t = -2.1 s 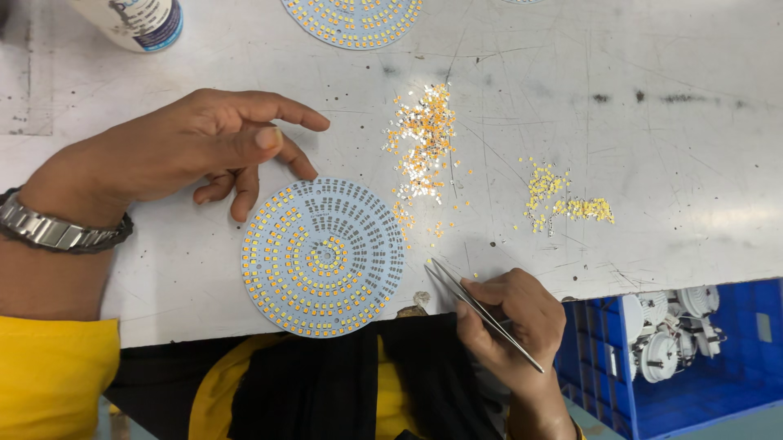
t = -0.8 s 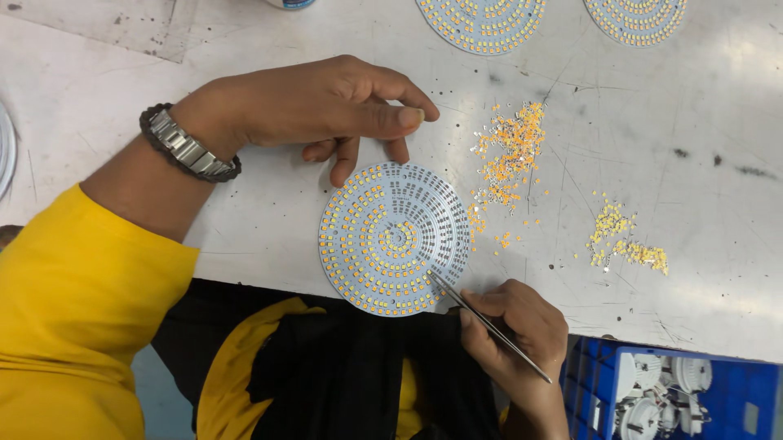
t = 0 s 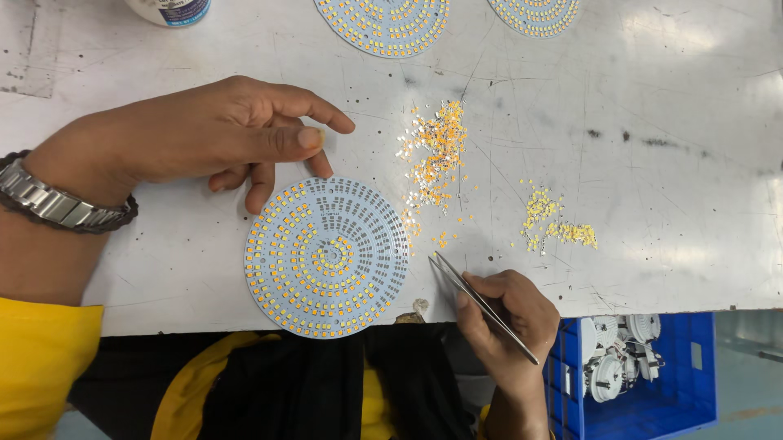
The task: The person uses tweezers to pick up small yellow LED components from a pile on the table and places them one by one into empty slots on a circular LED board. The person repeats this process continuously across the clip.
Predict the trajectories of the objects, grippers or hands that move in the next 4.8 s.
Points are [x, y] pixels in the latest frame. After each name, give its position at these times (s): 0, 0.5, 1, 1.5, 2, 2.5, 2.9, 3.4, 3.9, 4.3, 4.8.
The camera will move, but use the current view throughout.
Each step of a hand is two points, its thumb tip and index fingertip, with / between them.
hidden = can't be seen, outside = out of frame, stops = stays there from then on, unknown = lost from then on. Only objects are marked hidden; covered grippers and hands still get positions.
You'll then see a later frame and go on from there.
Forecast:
metal tweezers: [486, 308] [486, 312] [489, 316] [435, 337] [449, 339] [524, 342] [521, 338] [439, 326] [469, 319] [590, 298] [530, 316]
small yellow LED chip: [432, 254] [432, 254] [430, 260] [365, 290] hidden hidden hidden hidden hidden hidden hidden
small yellow LED chip: hidden hidden hidden hidden hidden [466, 288] [463, 285] [369, 286] hidden hidden hidden
left hand: [315, 141]/[351, 127] [315, 144]/[347, 129] [325, 163]/[359, 140] [330, 169]/[362, 150] [328, 172]/[361, 147] [309, 168]/[347, 148] [314, 169]/[354, 147] [330, 167]/[360, 150] [321, 166]/[360, 146] [296, 161]/[330, 144] [299, 166]/[331, 148]
right hand: [463, 291]/[474, 283] [459, 295]/[471, 286] [464, 296]/[474, 289] [405, 321]/[416, 308] [419, 320]/[431, 311] [502, 326]/[514, 319] [496, 316]/[508, 313] [405, 317]/[415, 302] [440, 303]/[450, 296] [584, 273]/[593, 275] [506, 293]/[517, 292]

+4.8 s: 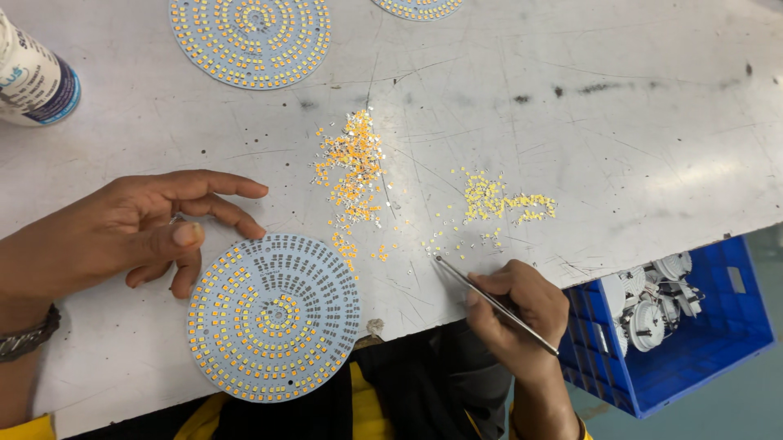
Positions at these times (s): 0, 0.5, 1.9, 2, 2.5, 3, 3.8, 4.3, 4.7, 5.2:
metal tweezers: [498, 306] [481, 297] [419, 341] [409, 341] [397, 339] [511, 286] [491, 284] [497, 284] [409, 331] [418, 323]
small yellow LED chip: hidden [423, 248] [342, 323] [326, 323] hidden hidden hidden hidden hidden hidden
small yellow LED chip: hidden hidden hidden hidden hidden hidden [432, 242] [436, 241] [332, 315] hidden
left hand: [204, 226]/[254, 191] [205, 237]/[263, 195] [232, 251]/[280, 200] [237, 245]/[279, 195] [232, 243]/[279, 193] [240, 243]/[282, 195] [238, 248]/[279, 197] stops
right hand: [469, 287]/[481, 283] [458, 281]/[467, 273] [392, 340]/[394, 322] [379, 344]/[383, 325] [370, 340]/[372, 322] [488, 272]/[491, 265] [469, 272]/[476, 262] [473, 272]/[478, 262] [380, 336]/[381, 315] [390, 326]/[389, 309]

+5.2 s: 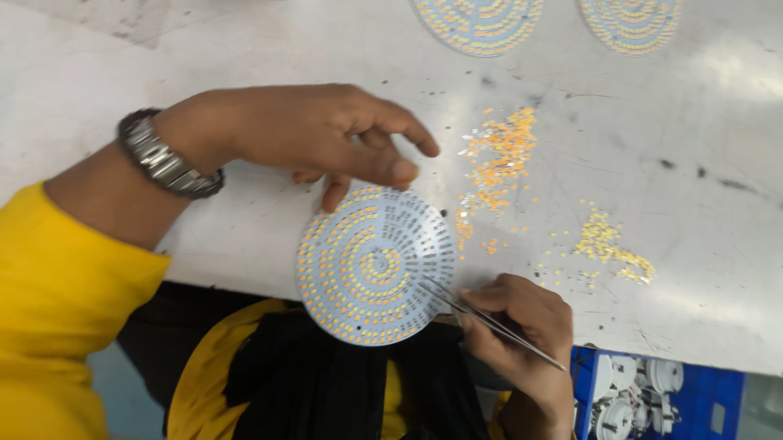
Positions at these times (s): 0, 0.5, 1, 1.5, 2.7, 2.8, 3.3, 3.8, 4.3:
metal tweezers: [494, 324] [532, 305] [534, 307] [473, 354] [479, 328] [478, 327] [479, 328] [521, 314] [503, 333]
right hand: [464, 315]/[471, 299] [508, 288]/[520, 277] [511, 291]/[519, 277] [442, 330]/[459, 322] [445, 316]/[456, 299] [446, 318]/[454, 299] [450, 320]/[458, 301] [495, 295]/[504, 290] [470, 317]/[477, 306]

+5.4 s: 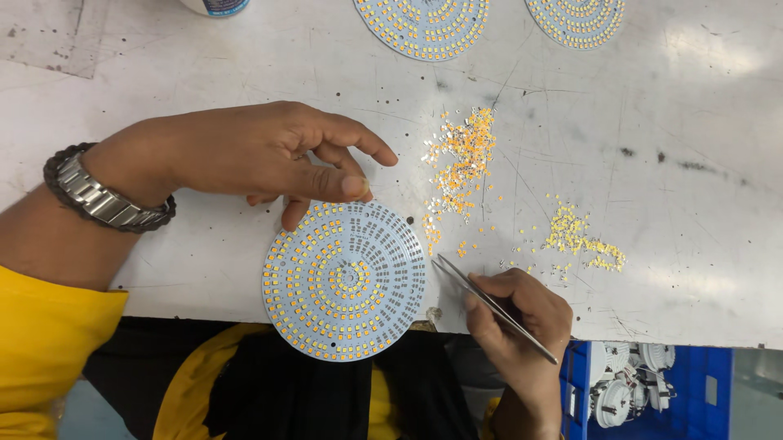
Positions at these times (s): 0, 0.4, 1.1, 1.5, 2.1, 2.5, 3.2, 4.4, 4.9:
metal tweezers: [495, 309] [491, 307] [505, 311] [503, 311] [460, 407] [461, 402] [452, 399] [552, 328] [546, 328]
small orange LED chip: hidden hidden hidden [442, 257] [403, 338] [407, 335] [398, 333] hidden hidden
left hand: [357, 196]/[393, 160] [357, 197]/[391, 160] [359, 198]/[392, 158] [359, 197]/[394, 160] [363, 190]/[388, 156] [359, 191]/[387, 152] [360, 189]/[385, 151] [338, 197]/[362, 160] [348, 199]/[367, 160]
right hand: [470, 294]/[481, 286] [465, 293]/[476, 281] [478, 294]/[487, 284] [477, 293]/[487, 283] [432, 379]/[447, 378] [435, 376]/[447, 375] [426, 372]/[439, 371] [535, 306]/[544, 299] [527, 309]/[537, 302]

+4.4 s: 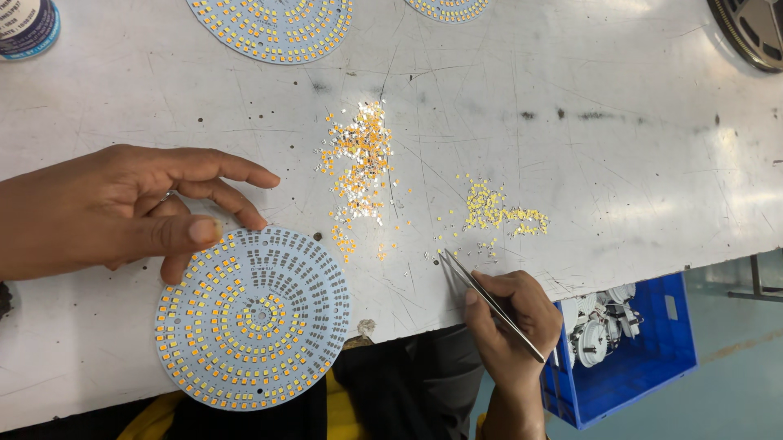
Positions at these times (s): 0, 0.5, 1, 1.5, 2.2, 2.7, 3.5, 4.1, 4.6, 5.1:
metal tweezers: [493, 306] [487, 307] [492, 319] [394, 419] [426, 397] [508, 318] [502, 316] [407, 409] [393, 423] [501, 315]
small yellow LED chip: [442, 252] [442, 252] [437, 261] [333, 364] hidden hidden hidden hidden hidden hidden
small yellow LED chip: hidden hidden hidden hidden hidden [456, 261] [453, 260] [344, 349] [328, 363] hidden
left hand: [230, 232]/[262, 182] [241, 231]/[266, 180] [248, 227]/[276, 180] [239, 226]/[277, 175] [234, 226]/[276, 177] [235, 223]/[258, 174] [227, 229]/[259, 178] [229, 229]/[279, 179] [234, 228]/[280, 175] [236, 224]/[260, 170]
right hand: [473, 288]/[480, 279] [467, 293]/[475, 283] [472, 295]/[477, 288] [369, 398]/[381, 394] [397, 367]/[410, 367] [488, 297]/[496, 294] [483, 297]/[489, 294] [379, 388]/[393, 379] [358, 398]/[371, 389] [483, 296]/[490, 293]

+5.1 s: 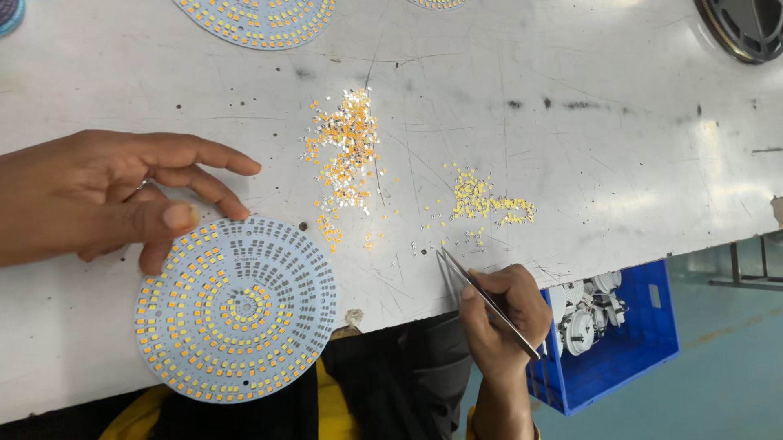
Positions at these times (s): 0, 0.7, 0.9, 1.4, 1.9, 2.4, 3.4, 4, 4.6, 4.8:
metal tweezers: [489, 303] [489, 299] [489, 299] [495, 298] [411, 370] [394, 388] [505, 308] [495, 305] [502, 304] [455, 335]
small yellow LED chip: hidden [438, 244] [438, 244] [444, 240] [340, 324] [324, 340] hidden hidden hidden hidden
small yellow LED chip: hidden hidden hidden hidden hidden hidden [447, 253] [447, 253] [452, 250] [389, 289]
left hand: [218, 214]/[244, 160] [230, 218]/[250, 166] [232, 218]/[258, 166] [222, 219]/[271, 167] [214, 217]/[259, 165] [217, 212]/[259, 164] [225, 216]/[237, 160] [201, 234]/[227, 175] [229, 228]/[256, 171] [217, 222]/[264, 168]
right hand: [471, 285]/[478, 282] [469, 277]/[476, 273] [469, 278]/[477, 272] [476, 277]/[482, 273] [379, 347]/[392, 348] [359, 366]/[373, 359] [486, 288]/[497, 289] [476, 289]/[487, 286] [482, 283]/[490, 280] [429, 312]/[441, 314]

